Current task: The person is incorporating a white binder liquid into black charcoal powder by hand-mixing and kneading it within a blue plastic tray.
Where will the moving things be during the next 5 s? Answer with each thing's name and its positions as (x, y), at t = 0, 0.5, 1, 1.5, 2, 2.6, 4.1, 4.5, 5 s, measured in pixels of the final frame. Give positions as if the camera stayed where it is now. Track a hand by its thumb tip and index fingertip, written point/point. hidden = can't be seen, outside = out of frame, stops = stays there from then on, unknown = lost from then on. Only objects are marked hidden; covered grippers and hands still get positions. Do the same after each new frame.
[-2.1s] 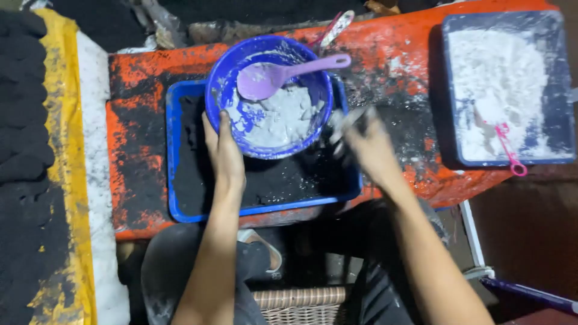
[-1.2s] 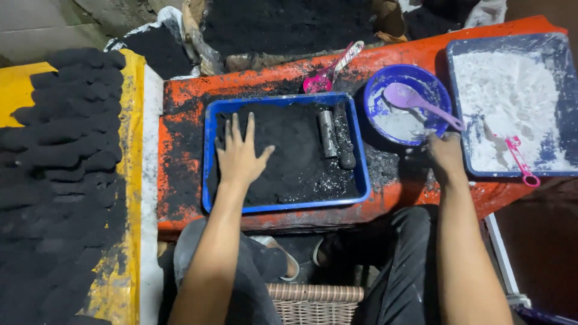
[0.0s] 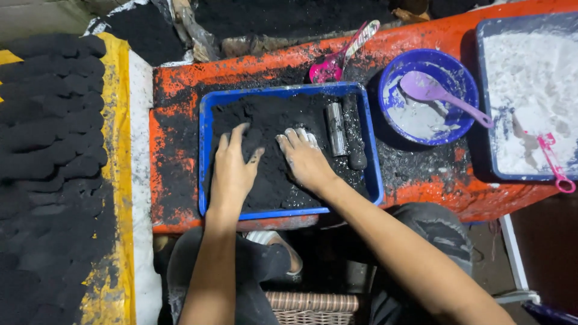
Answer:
left hand: (258, 149)/(245, 124) (260, 130)/(251, 126) (243, 123)/(238, 113) (237, 121)/(235, 123) (277, 133)/(238, 103) (275, 137)/(257, 101) (235, 114)/(236, 97) (243, 118)/(244, 107) (237, 117)/(236, 105)
right hand: (288, 157)/(281, 139) (290, 137)/(284, 110) (298, 132)/(291, 110) (280, 156)/(269, 140) (298, 133)/(295, 118) (287, 157)/(280, 113) (294, 143)/(288, 122) (277, 138)/(269, 113) (260, 176)/(242, 160)

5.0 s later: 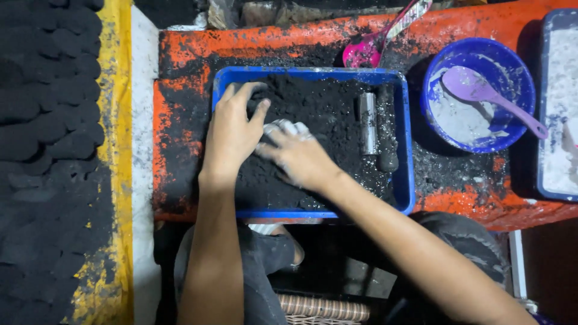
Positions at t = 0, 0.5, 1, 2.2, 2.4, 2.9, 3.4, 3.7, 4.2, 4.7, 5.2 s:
left hand: (265, 103)/(264, 87) (272, 130)/(260, 97) (310, 119)/(284, 91) (279, 109)/(275, 97) (269, 106)/(266, 109) (271, 116)/(266, 106) (301, 112)/(268, 95) (308, 106)/(295, 96) (280, 106)/(274, 92) (259, 103)/(254, 90) (302, 103)/(282, 89)
right hand: (280, 171)/(261, 151) (312, 130)/(310, 119) (299, 169)/(304, 97) (317, 117)/(317, 115) (314, 125)/(315, 109) (304, 123)/(305, 135) (299, 163)/(311, 93) (291, 148)/(298, 109) (308, 116)/(309, 110) (315, 166)/(304, 108) (295, 151)/(302, 105)

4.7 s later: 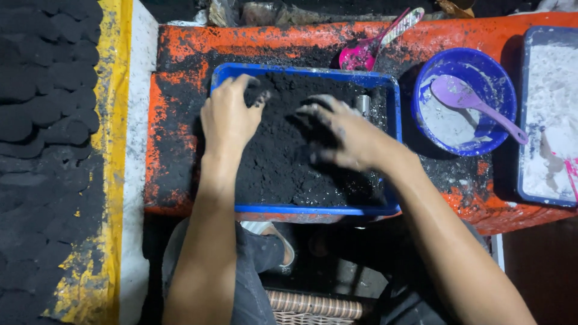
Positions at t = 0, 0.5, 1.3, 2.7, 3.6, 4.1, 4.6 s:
black charcoal powder: (287, 140) (290, 140) (292, 141) (293, 140) (292, 139) (292, 141) (299, 143)
left hand: (262, 99)/(257, 86) (303, 100)/(284, 87) (274, 95)/(274, 112) (285, 115)/(276, 103) (277, 113)/(277, 98) (294, 114)/(288, 91) (312, 128)/(285, 92)
right hand: (314, 161)/(305, 105) (294, 148)/(302, 103) (318, 132)/(321, 135) (311, 132)/(306, 115) (309, 123)/(306, 94) (330, 164)/(331, 130) (332, 190)/(349, 175)

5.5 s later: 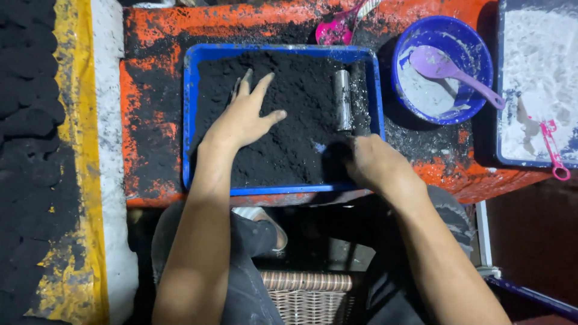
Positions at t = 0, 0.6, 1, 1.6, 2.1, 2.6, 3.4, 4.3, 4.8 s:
left hand: (282, 116)/(270, 76) (278, 114)/(267, 78) (267, 109)/(255, 76) (265, 94)/(263, 77) (291, 142)/(250, 76) (271, 129)/(259, 77) (257, 94)/(252, 76) (254, 87)/(251, 75) (257, 97)/(244, 80)
right hand: (348, 170)/(355, 164) (298, 169)/(301, 161) (285, 108)/(287, 99) (302, 84)/(303, 95) (304, 92)/(303, 89) (274, 115)/(284, 75) (299, 103)/(294, 84) (302, 93)/(299, 70) (308, 102)/(314, 89)

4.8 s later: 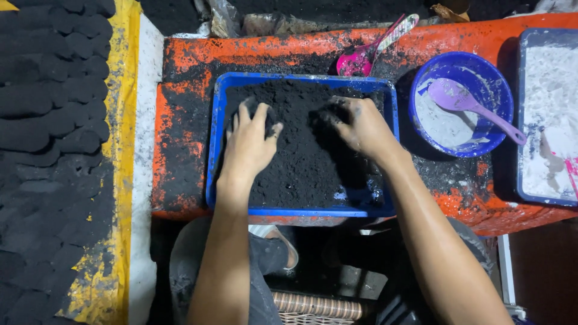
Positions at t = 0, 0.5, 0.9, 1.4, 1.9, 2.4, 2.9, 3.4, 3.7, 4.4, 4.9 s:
left hand: (279, 126)/(269, 110) (306, 119)/(284, 105) (285, 92)/(276, 97) (287, 101)/(284, 110) (284, 96)/(265, 109) (284, 98)/(279, 108) (275, 105)/(269, 100) (296, 121)/(270, 98) (309, 115)/(291, 100) (274, 100)/(267, 96) (278, 101)/(276, 120)
right hand: (327, 132)/(333, 120) (291, 146)/(293, 111) (298, 127)/(301, 121) (308, 128)/(308, 123) (320, 124)/(313, 119) (325, 126)/(329, 122) (331, 123)/(327, 117) (324, 185)/(310, 111) (307, 152)/(309, 106) (316, 119)/(311, 105) (316, 122)/(315, 116)

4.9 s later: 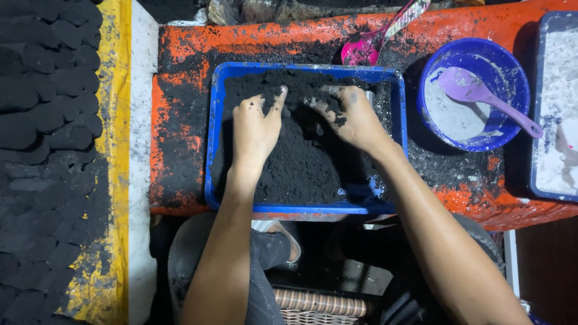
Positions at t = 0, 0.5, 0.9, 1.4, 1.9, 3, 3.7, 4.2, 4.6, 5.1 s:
left hand: (278, 93)/(276, 114) (311, 115)/(275, 97) (296, 93)/(285, 90) (286, 83)/(284, 83) (280, 89)/(263, 95) (303, 96)/(289, 89) (274, 83)/(269, 95) (292, 91)/(273, 104) (285, 97)/(277, 96) (322, 112)/(291, 91)
right hand: (319, 115)/(318, 109) (307, 177)/(303, 105) (285, 123)/(293, 104) (309, 110)/(313, 95) (312, 113)/(308, 101) (307, 145)/(319, 91) (321, 123)/(327, 101) (328, 109)/(332, 113) (332, 116)/(328, 105) (312, 152)/(306, 99)

